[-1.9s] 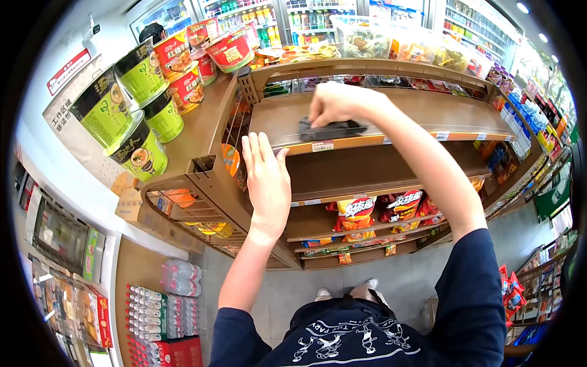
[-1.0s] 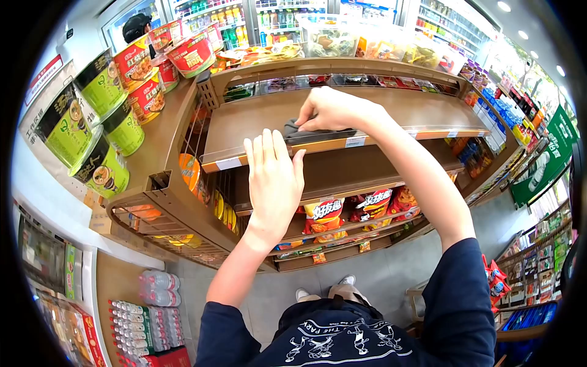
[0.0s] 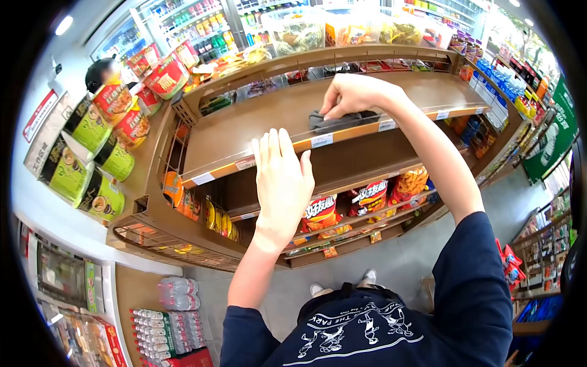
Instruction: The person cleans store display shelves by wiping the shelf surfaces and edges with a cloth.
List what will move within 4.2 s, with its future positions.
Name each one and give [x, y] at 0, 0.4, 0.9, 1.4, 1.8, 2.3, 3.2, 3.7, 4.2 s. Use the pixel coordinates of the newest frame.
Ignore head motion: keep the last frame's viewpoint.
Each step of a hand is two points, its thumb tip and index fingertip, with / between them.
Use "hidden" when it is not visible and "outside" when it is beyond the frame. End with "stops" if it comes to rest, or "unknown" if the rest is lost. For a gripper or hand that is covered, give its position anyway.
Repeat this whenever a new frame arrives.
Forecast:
dark gray cleaning cloth: [340, 121] [348, 121] [362, 118] [380, 112] [398, 108] [414, 105] [426, 107] [441, 103] [455, 103]
left hand: [304, 154]/[280, 132] [351, 140]/[327, 115] [374, 135]/[351, 110] [384, 130]/[357, 107] [388, 131]/[363, 110] [396, 131]/[375, 108] [423, 123]/[408, 105] [440, 121]/[422, 104] [457, 121]/[442, 98]
right hand: [330, 120]/[325, 112] [331, 119]/[326, 114] [348, 114]/[341, 110] [367, 110]/[359, 105] [389, 107]/[382, 102] [406, 104]/[400, 99] [419, 104]/[412, 100] [435, 102]/[427, 98] [450, 100]/[443, 97]

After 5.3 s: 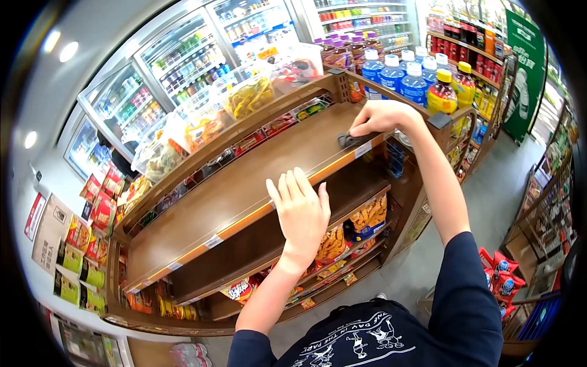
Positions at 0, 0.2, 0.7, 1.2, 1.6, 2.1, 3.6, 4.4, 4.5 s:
dark gray cleaning cloth: [353, 139] [355, 137] [341, 87] [251, 132] [139, 219] [126, 263] [123, 283] stops
left hand: [321, 185]/[297, 170] [322, 186]/[297, 170] [321, 187]/[297, 165] [268, 253]/[250, 238] [194, 306]/[179, 300] [175, 332]/[164, 328] [145, 298]/[130, 291] stops
right hand: [353, 134]/[353, 130] [356, 133]/[357, 129] [345, 83]/[344, 78] [254, 124]/[250, 117] [136, 213]/[133, 203] [114, 256]/[116, 252] [129, 285]/[122, 280] [131, 282]/[126, 273] [131, 282]/[127, 273]

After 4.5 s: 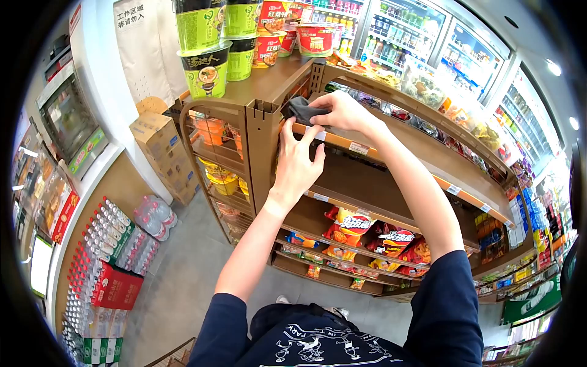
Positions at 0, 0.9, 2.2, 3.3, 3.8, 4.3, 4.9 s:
dark gray cleaning cloth: [304, 111] [311, 113] [333, 122] [349, 126] [354, 128] [369, 134] [387, 138]
left hand: [320, 147]/[319, 127] [321, 149]/[320, 128] [326, 140]/[318, 118] [365, 146]/[317, 113] [365, 145]/[315, 112] [364, 146]/[322, 116] [380, 153]/[351, 129]
right hand: [315, 121]/[311, 108] [321, 121]/[320, 111] [345, 137]/[340, 120] [370, 143]/[361, 125] [369, 148]/[367, 131] [389, 153]/[383, 140] [402, 158]/[397, 144]

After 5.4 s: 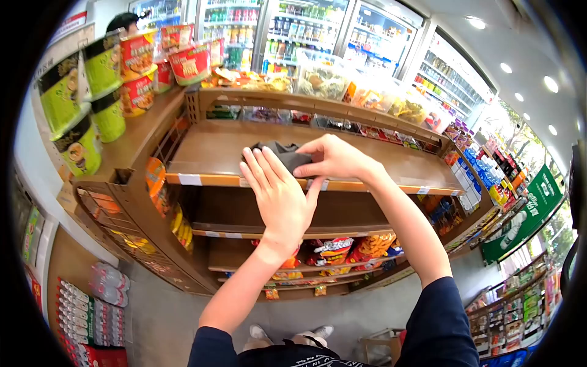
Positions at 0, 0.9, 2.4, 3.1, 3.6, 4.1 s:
dark gray cleaning cloth: [286, 156] [291, 158] [332, 154] [342, 162] [369, 168] [379, 167]
left hand: [319, 177]/[265, 150] [321, 177]/[264, 151] [372, 179]/[339, 142] [375, 183]/[345, 142] [367, 182]/[338, 142] [395, 180]/[368, 145]
right hand: [299, 175]/[296, 161] [311, 176]/[297, 159] [350, 177]/[341, 170] [353, 178]/[341, 167] [378, 184]/[367, 170] [388, 187]/[378, 175]

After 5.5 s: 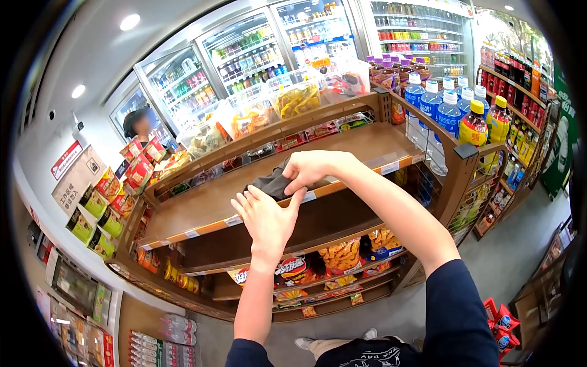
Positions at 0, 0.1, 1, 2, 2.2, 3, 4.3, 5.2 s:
dark gray cleaning cloth: [272, 183] [271, 184] [295, 175] [343, 158] [345, 156] [397, 148] [232, 154] outside
left hand: [300, 192]/[247, 187] [298, 192]/[249, 187] [302, 195]/[252, 194] [338, 173]/[330, 168] [342, 174]/[333, 170] [398, 153]/[380, 155] [236, 157]/[235, 145] outside/[243, 366]
right hand: [289, 194]/[306, 182] [288, 193]/[306, 179] [317, 185]/[333, 173] [396, 180]/[398, 163] [394, 176]/[396, 159] [396, 189]/[398, 163] [396, 190]/[399, 160] [275, 366]/[272, 361]

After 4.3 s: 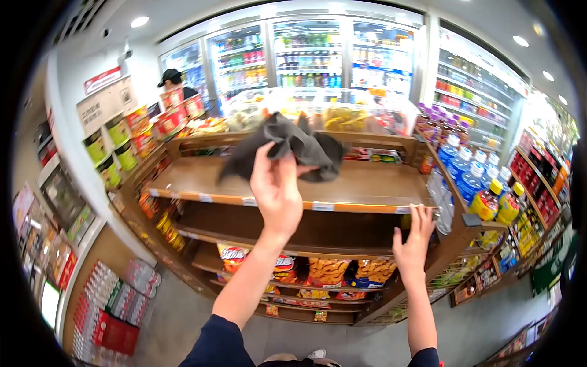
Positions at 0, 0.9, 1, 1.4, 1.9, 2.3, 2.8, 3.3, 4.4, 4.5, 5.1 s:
dark gray cleaning cloth: [286, 147] [224, 357] [229, 362] [216, 359] [196, 340] [178, 310] [208, 285] [213, 240] [187, 215] [186, 216] [205, 225]
left hand: [288, 152]/[291, 140] [203, 347]/[200, 336] [210, 352]/[199, 337] [207, 364]/[211, 358] [182, 339]/[181, 336] [173, 298]/[171, 293] [208, 279]/[207, 266] [185, 252]/[184, 244] [190, 242]/[179, 225] stops
right hand: [400, 231]/[414, 206] [229, 347]/[229, 340] [223, 351]/[224, 347] [218, 344]/[223, 336] [209, 316]/[214, 308] [198, 291]/[198, 285] [217, 275]/[207, 276] [224, 227]/[221, 222] [188, 227]/[186, 217] [184, 226]/[187, 216] [198, 227]/[207, 221]

